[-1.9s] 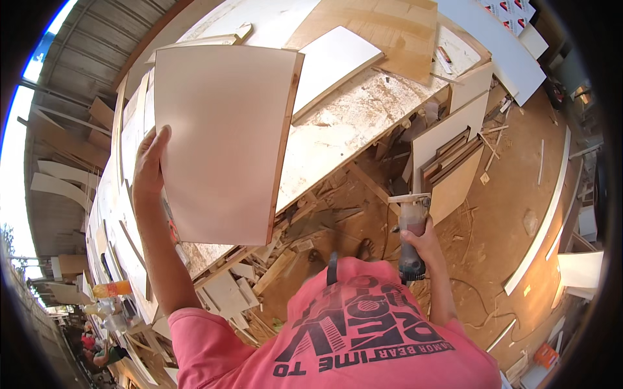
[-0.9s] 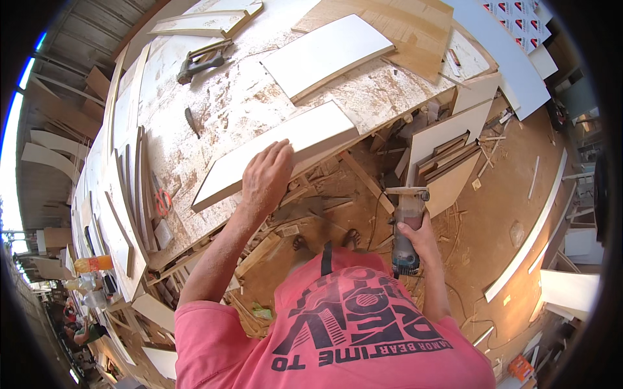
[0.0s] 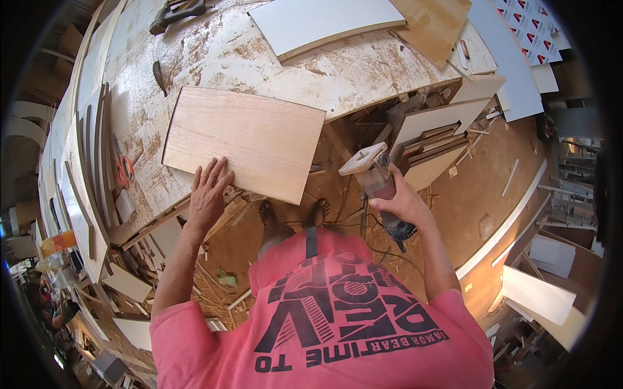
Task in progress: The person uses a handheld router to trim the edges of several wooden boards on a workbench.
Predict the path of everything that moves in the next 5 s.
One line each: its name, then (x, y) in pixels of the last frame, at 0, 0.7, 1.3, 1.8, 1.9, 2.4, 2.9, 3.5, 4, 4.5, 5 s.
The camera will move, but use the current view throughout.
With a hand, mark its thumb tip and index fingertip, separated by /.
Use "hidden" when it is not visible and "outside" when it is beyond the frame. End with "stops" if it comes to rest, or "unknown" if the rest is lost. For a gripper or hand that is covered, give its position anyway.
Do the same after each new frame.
handheld trim router: (382, 193) (385, 196) (368, 160) (369, 154) (370, 153) (365, 161) (353, 183) (346, 195) (340, 189) (322, 214) (319, 218)
board with one white and one bare wood face: (243, 141) (250, 137) (250, 135) (249, 135) (250, 135) (250, 135) (251, 132) (249, 129) (244, 124) stops
left hand: (219, 189)/(229, 173) (189, 141)/(179, 132) (203, 124)/(181, 121) (207, 124)/(182, 120) (208, 124)/(183, 120) (208, 121)/(184, 119) (207, 120)/(185, 119) (235, 162)/(217, 129) (249, 188)/(249, 148) unknown
right hand: (373, 205)/(386, 163) (375, 206)/(392, 168) (363, 175)/(368, 129) (362, 171)/(363, 126) (363, 171)/(363, 125) (360, 178)/(361, 130) (346, 201)/(349, 152) (336, 210)/(343, 161) (333, 207)/(338, 159) (320, 232)/(324, 183) (309, 235)/(329, 188)

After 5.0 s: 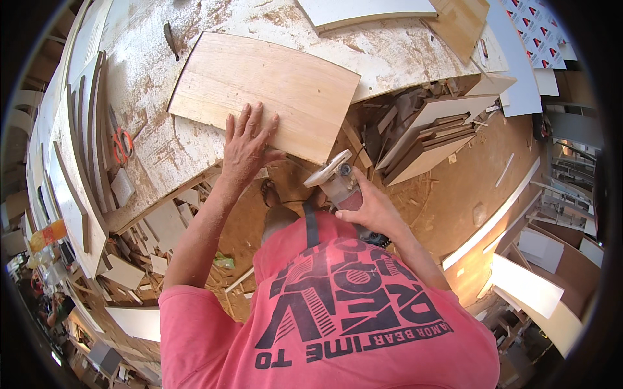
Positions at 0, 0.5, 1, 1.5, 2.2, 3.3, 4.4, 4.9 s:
handheld trim router: (349, 197) (403, 173) (402, 162) (399, 165) (391, 164) (345, 182) (265, 212) (261, 211)
board with one white and one bare wood face: (265, 93) (298, 85) (299, 84) (296, 85) (297, 92) (296, 99) (290, 101) (295, 97)
left hand: (279, 155)/(277, 117) (347, 124)/(336, 97) (268, 82)/(257, 57) (271, 83)/(260, 58) (261, 68)/(249, 51) (264, 81)/(268, 63) (268, 78)/(270, 64) (266, 76)/(266, 62)
right hand: (340, 216)/(357, 167) (393, 173)/(418, 143) (391, 168)/(411, 134) (387, 168)/(414, 136) (376, 164)/(405, 135) (331, 192)/(360, 151) (254, 231)/(287, 188) (249, 229)/(281, 189)

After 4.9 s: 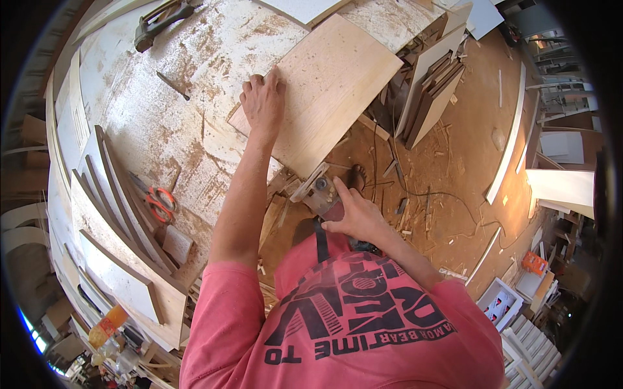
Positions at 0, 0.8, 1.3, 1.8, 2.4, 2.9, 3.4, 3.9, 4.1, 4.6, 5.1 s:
handheld trim router: (331, 206) (415, 155) (416, 111) (411, 104) (411, 118) (399, 144) (375, 177) (356, 195) (350, 200) (350, 207) (428, 153)
board with one white and one bare wood face: (316, 92) (257, 121) (297, 90) (294, 91) (292, 92) (292, 92) (292, 93) (293, 94) (294, 95) (292, 92) (293, 89)
left hand: (282, 83)/(275, 71) (214, 161)/(223, 167) (267, 107)/(245, 105) unknown
right hand: (327, 227)/(339, 178) (413, 171)/(412, 126) (418, 125)/(407, 84) (418, 121)/(395, 80) (411, 132)/(400, 89) (396, 160)/(395, 112) (373, 196)/(378, 147) (354, 216)/(364, 166) (347, 223)/(358, 174) (352, 232)/(359, 181) (423, 151)/(425, 126)

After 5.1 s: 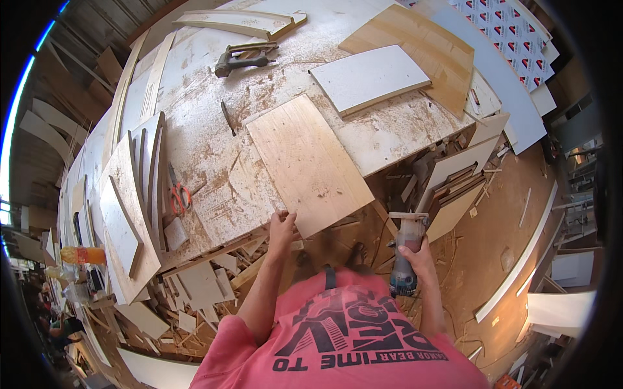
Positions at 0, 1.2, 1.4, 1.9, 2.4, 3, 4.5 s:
handheld trim router: (407, 253) (429, 234) (425, 231) (401, 227) (398, 241) (440, 228) (430, 258)
board with one white and one bare wood face: (308, 163) (295, 180) (300, 178) (145, 184) (118, 222) (136, 197) (136, 197)
white laminated board: (370, 78) (370, 78) (370, 78) (370, 78) (370, 78) (371, 78) (389, 155)
left hand: (293, 211)/(292, 212) (252, 242)/(250, 241) (265, 226)/(267, 224) (146, 251)/(152, 237) (113, 269)/(131, 270) (327, 120)/(316, 123) (334, 184)/(330, 181)
right hand: (400, 249)/(416, 228) (425, 227)/(432, 213) (422, 225)/(427, 209) (394, 223)/(406, 204) (392, 232)/(404, 222) (439, 222)/(442, 216) (425, 251)/(434, 243)

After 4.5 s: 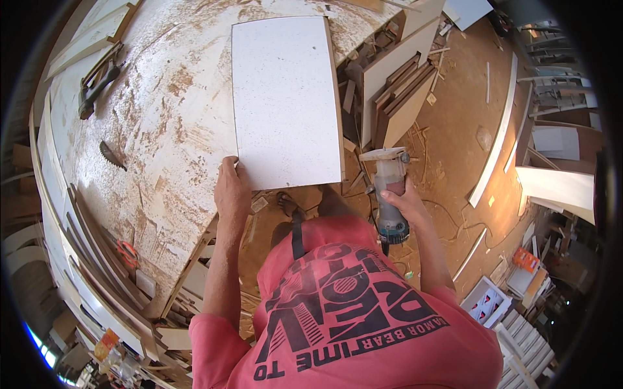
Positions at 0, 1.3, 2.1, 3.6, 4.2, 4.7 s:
handheld trim router: (391, 194) (347, 223) (347, 224) (369, 233) (414, 194) (394, 148)
white laminated board: (285, 102) hidden (287, 106) (291, 100) (251, 94) (236, 95)
right hand: (382, 192)/(393, 171) (334, 230)/(360, 202) (334, 231)/(359, 201) (354, 240)/(383, 213) (406, 195)/(418, 171) (388, 160)/(391, 119)

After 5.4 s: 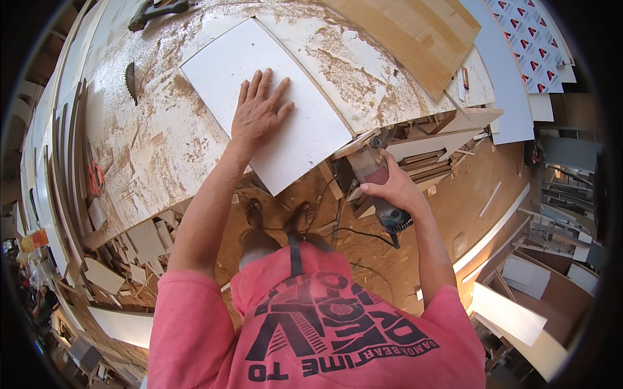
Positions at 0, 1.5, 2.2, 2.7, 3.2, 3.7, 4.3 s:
handheld trim router: (378, 182) (295, 248) (245, 227) (239, 223) (241, 228) (254, 246) (356, 206)
right hand: (363, 190)/(382, 150) (285, 241)/(312, 226) (238, 220)/(266, 213) (234, 215)/(259, 211) (234, 217)/(265, 217) (244, 240)/(280, 232) (340, 214)/(375, 177)

